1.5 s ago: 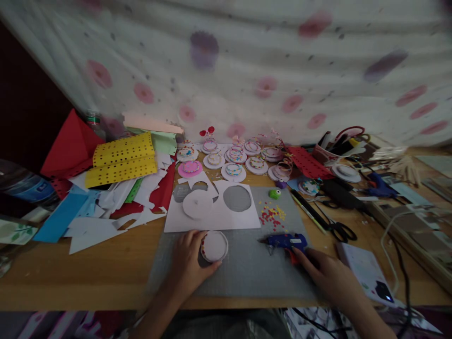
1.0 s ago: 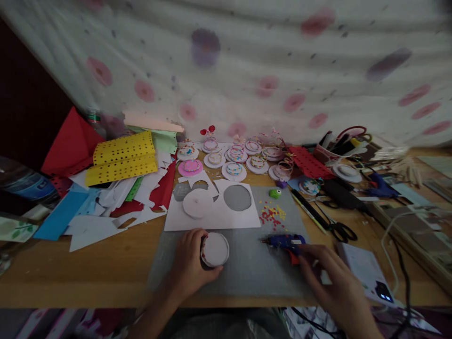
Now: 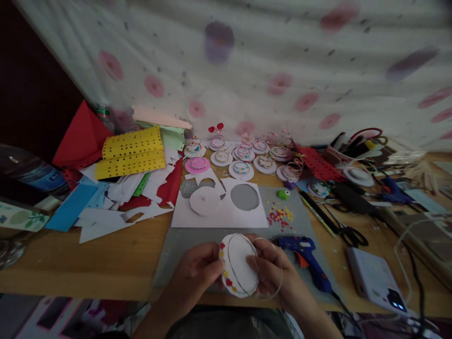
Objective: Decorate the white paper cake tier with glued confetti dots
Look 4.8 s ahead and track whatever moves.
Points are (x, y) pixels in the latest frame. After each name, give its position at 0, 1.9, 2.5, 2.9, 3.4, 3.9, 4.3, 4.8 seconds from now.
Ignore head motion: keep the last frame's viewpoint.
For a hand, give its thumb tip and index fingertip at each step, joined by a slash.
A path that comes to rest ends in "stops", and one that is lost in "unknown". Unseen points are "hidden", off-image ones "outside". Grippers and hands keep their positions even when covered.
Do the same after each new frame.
white paper cake tier with confetti dots: (239, 266) (228, 250) (228, 250) (228, 250) (223, 244) (223, 246) (222, 246) (232, 250)
blue hot glue gun with black cord: (301, 251) (302, 249) (281, 249) (284, 238) (263, 222) (267, 219) (265, 219) (282, 228)
right hand: (246, 256)/(235, 245) (294, 260)/(304, 248) (288, 263)/(286, 256) (279, 239)/(277, 252) (263, 217)/(251, 226) (265, 214)/(255, 228) (263, 217)/(257, 230) (273, 233)/(264, 240)

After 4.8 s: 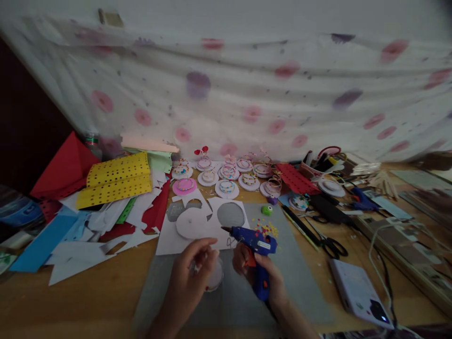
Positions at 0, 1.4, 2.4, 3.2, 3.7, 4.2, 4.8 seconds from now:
blue hot glue gun with black cord: (256, 248) (268, 276) (248, 253) (252, 252) (251, 259) (255, 252) (259, 268)
left hand: (211, 250)/(214, 243) (205, 291)/(200, 258) (207, 286)/(200, 257) (208, 285)/(201, 257) (208, 284)/(201, 256) (198, 284)/(196, 261) (222, 317)/(223, 271)
right hand: (253, 253)/(246, 261) (257, 282)/(261, 296) (238, 252)/(242, 277) (258, 241)/(244, 275) (235, 273)/(239, 277) (243, 269)/(241, 268) (248, 305)/(241, 284)

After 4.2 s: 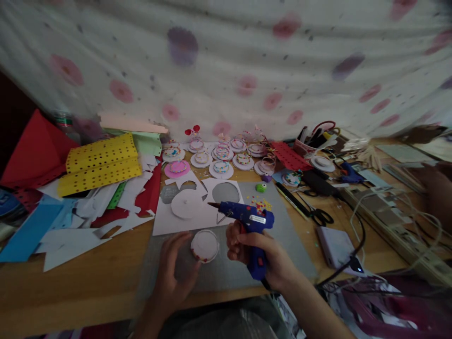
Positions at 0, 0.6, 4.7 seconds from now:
blue hot glue gun with black cord: (250, 224) (254, 238) (265, 222)
left hand: (196, 258)/(192, 237) (219, 283)/(219, 244) (286, 242)/(274, 232)
right hand: (238, 240)/(237, 239) (244, 271)/(236, 253) (398, 272)/(376, 281)

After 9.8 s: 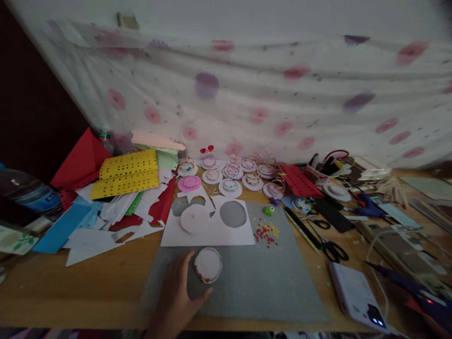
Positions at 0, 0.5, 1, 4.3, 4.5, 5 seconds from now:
yellow hole-punched paper sheet: (127, 174) (127, 174) (127, 174) (121, 187) (124, 189) (124, 189)
left hand: (201, 282)/(193, 253) (206, 274)/(201, 250) (180, 253)/(181, 232) (115, 190)/(124, 191) (100, 214)/(112, 211) (119, 228)/(123, 219)

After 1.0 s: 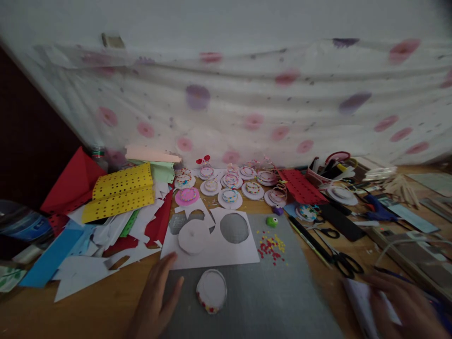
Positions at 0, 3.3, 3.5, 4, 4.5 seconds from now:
blue hot glue gun with black cord: (413, 290) hidden hidden hidden (376, 296)
yellow hole-punched paper sheet: (121, 192) (111, 212) (114, 215) stops
left hand: (178, 280)/(178, 256) (108, 213)/(119, 211) (92, 241)/(106, 235) (113, 253)/(118, 243) (113, 253)/(118, 243)
right hand: (366, 290)/(357, 282) (141, 230)/(155, 219) (139, 237)/(158, 218) (136, 238)/(156, 220) (218, 237)/(217, 240)

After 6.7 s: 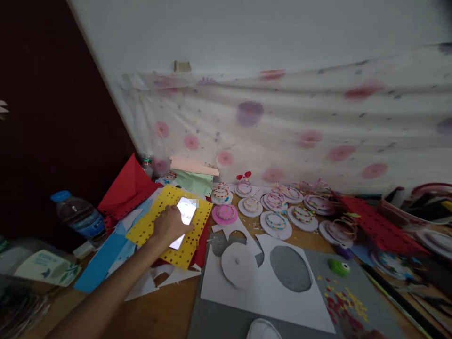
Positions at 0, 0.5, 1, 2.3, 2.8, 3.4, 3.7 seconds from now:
white paper cake tier with confetti dots: (263, 331) (263, 331) (263, 331) outside outside outside (284, 335)
smartphone with lit screen: (182, 221) (159, 208) (166, 212) stops
left hand: (189, 223)/(176, 210) (172, 208)/(164, 204) (194, 259)/(197, 256) outside outside/(272, 333) outside/(278, 336) outside/(273, 333)

